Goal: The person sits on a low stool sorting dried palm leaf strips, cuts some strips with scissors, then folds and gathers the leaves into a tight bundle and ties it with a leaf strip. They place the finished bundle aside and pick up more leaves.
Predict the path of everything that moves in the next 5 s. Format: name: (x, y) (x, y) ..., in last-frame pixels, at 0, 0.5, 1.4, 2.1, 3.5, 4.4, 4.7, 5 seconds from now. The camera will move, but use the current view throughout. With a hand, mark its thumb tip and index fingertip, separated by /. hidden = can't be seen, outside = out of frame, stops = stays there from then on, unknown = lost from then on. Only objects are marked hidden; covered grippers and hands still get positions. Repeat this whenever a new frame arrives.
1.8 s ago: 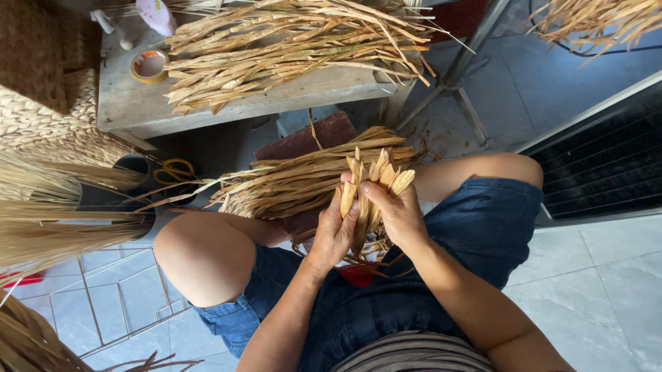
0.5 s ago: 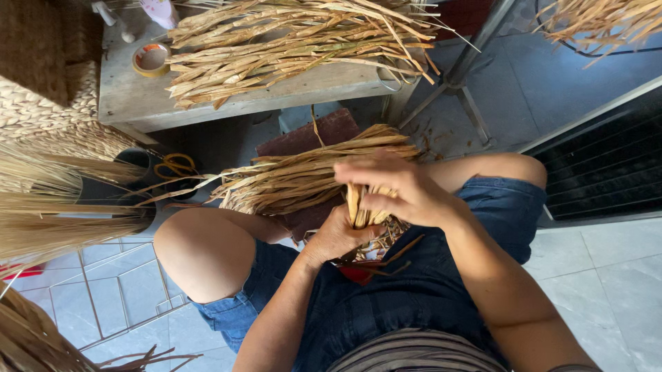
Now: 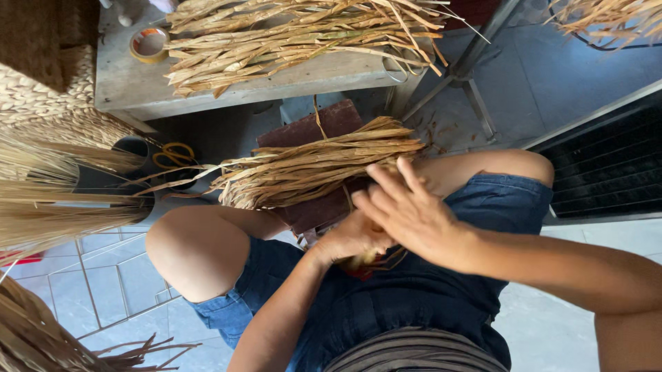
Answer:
bunch of dried palm leaf strips: (378, 212) (355, 151) (326, 174) (329, 169) hidden hidden hidden hidden
bunch of dried palm leaf strips: hidden hidden hidden hidden (287, 2) (294, 39) (276, 96) (290, 133)
left hand: (396, 240)/(397, 209) (258, 191)/(260, 151) (339, 201)/(335, 150) (308, 203)/(310, 150) (326, 149)/(319, 116) (281, 69)/(311, 50) (255, 62)/(286, 56) (285, 100)/(277, 72)
right hand: (385, 218)/(356, 192) (439, 136)/(444, 119) (386, 196)/(375, 143) (390, 178)/(369, 129) (326, 5)/(334, 1) (338, 29)/(325, 4) (336, 165)/(327, 118) (325, 206)/(329, 173)

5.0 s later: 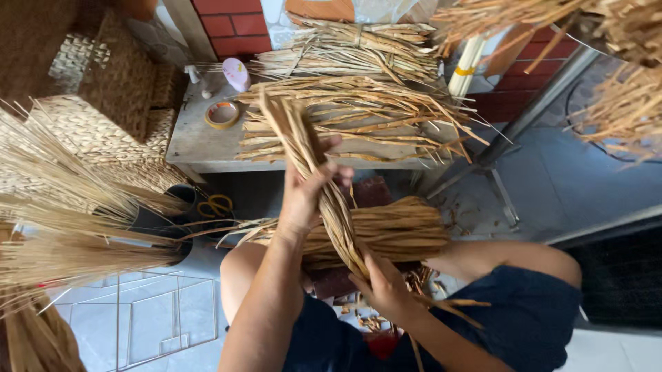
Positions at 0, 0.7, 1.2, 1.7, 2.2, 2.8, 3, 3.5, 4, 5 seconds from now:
bunch of dried palm leaf strips: (326, 196) (380, 249) (378, 260) (388, 263) (389, 263) (390, 264) (386, 264) (391, 263) (387, 270) (376, 268)
left hand: (328, 166)/(323, 140) (404, 281)/(394, 226) (396, 278)/(400, 249) (398, 289)/(410, 261) (398, 288)/(409, 268) (396, 299)/(406, 285) (394, 293)/(406, 279) (400, 291)/(405, 275) (398, 295)/(405, 284) (391, 281)/(401, 269)
right hand: (350, 275)/(358, 240) (393, 264)/(402, 238) (397, 263)/(408, 232) (413, 253)/(429, 246) (404, 258)/(416, 250) (453, 246)/(451, 222) (430, 253)/(427, 234) (403, 254)/(393, 227) (412, 247)/(394, 211) (409, 256)/(416, 247)

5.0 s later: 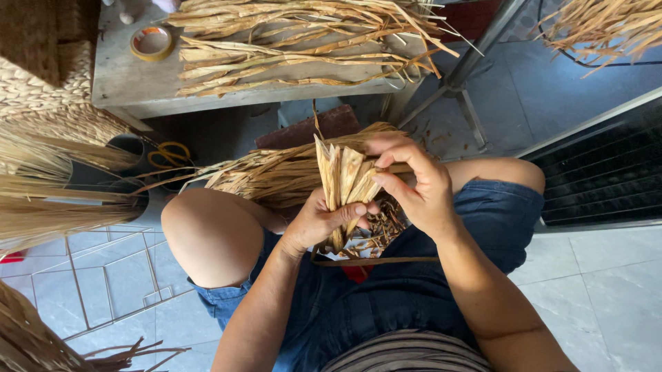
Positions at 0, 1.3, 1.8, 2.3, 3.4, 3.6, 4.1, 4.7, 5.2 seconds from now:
bunch of dried palm leaf strips: (343, 194) (328, 185) (323, 179) (321, 181) (308, 184) (308, 183) (306, 186) (301, 187) (297, 187)
metal scissors: (401, 70) (401, 70) (401, 70) (401, 70) (401, 70) (396, 70) (414, 49) (398, 123) (324, 151)
left hand: (361, 207)/(370, 195) (342, 185)/(353, 179) (339, 177)/(347, 182) (337, 177)/(346, 176) (329, 186)/(329, 183) (330, 186)/(331, 183) (330, 189)/(331, 185) (323, 186)/(327, 182) (322, 187)/(322, 183)
right hand: (375, 176)/(382, 165) (374, 174)/(375, 166) (343, 198)/(353, 174) (349, 191)/(354, 175) (405, 91)/(404, 80) (399, 85)/(405, 74) (434, 60)/(435, 56) (415, 171)/(416, 132) (339, 217)/(347, 162)

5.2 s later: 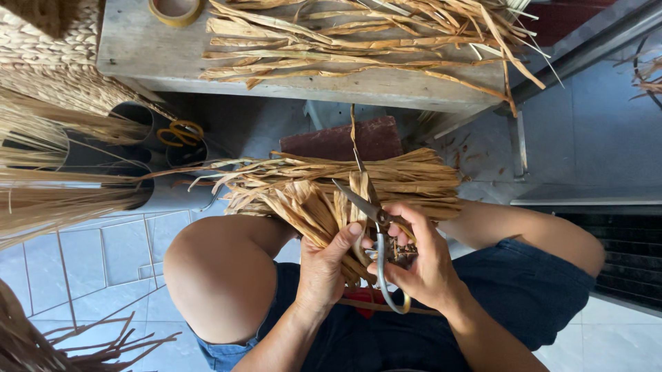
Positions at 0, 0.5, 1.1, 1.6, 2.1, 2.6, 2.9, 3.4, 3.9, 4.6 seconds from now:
bunch of dried palm leaf strips: (326, 219) (325, 221) (325, 221) (329, 222) (337, 224) (341, 221) (343, 220) (379, 232) (485, 231) (353, 197)
metal scissors: (379, 217) (378, 215) (414, 198) (458, 118) (469, 70) (480, 82) stops
left hand: (355, 227)/(355, 218) (355, 228)/(356, 222) (356, 228)/(358, 221) (359, 230)/(363, 217) (364, 234)/(374, 222) (373, 240)/(373, 230) (373, 239)/(376, 231) (393, 264)/(402, 248) (297, 256)/(308, 222) (365, 239)/(382, 175)
right hand: (368, 266)/(392, 207) (371, 261)/(388, 206) (399, 227)/(421, 190) (458, 133)/(462, 109) (464, 77)/(467, 60) (366, 216)/(372, 209) (381, 223)/(376, 190) (362, 254)/(366, 216) outside (425, 189)/(427, 184)

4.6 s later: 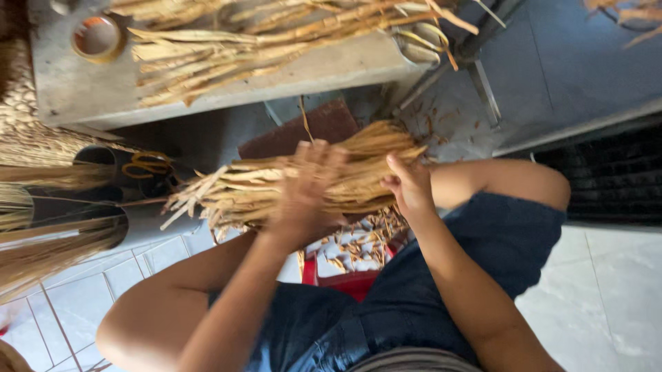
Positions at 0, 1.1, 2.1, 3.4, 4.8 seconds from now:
bunch of dried palm leaf strips: (321, 186) (297, 181) hidden hidden hidden
bunch of dried palm leaf strips: hidden (269, 48) (279, 52) (211, 83) (162, 104)
left hand: (342, 224)/(340, 158) (305, 209)/(297, 166) (329, 197)/(323, 159) (234, 66)/(233, 54) (153, 69)/(182, 64)
right hand: (393, 160)/(395, 155) (354, 180)/(352, 115) (278, 73)/(285, 53) (310, 72)/(295, 70) outside

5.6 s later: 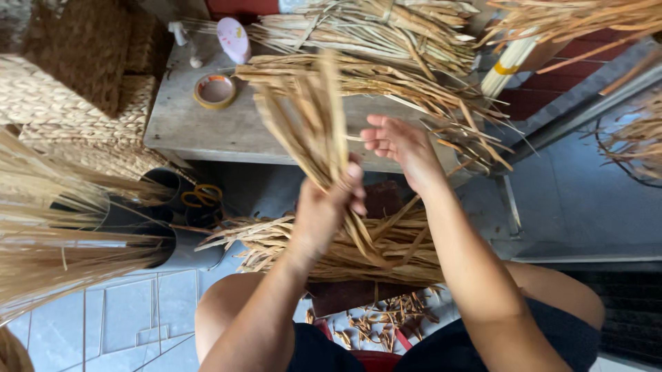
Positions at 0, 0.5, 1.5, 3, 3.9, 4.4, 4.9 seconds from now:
bunch of dried palm leaf strips: (329, 170) (400, 196) (422, 218) (449, 219) (339, 244) stops
left hand: (353, 168)/(356, 166) (416, 226)/(417, 201) (426, 249)/(417, 208) (435, 245)/(444, 214) (237, 212)/(219, 213) (359, 285)/(371, 221) (326, 162)/(343, 136)
right hand: (389, 122)/(371, 119) (393, 209)/(402, 142) (473, 217)/(465, 169) (463, 223)/(420, 199) (417, 253)/(425, 228) (405, 267)/(417, 224) (418, 275)/(420, 226)

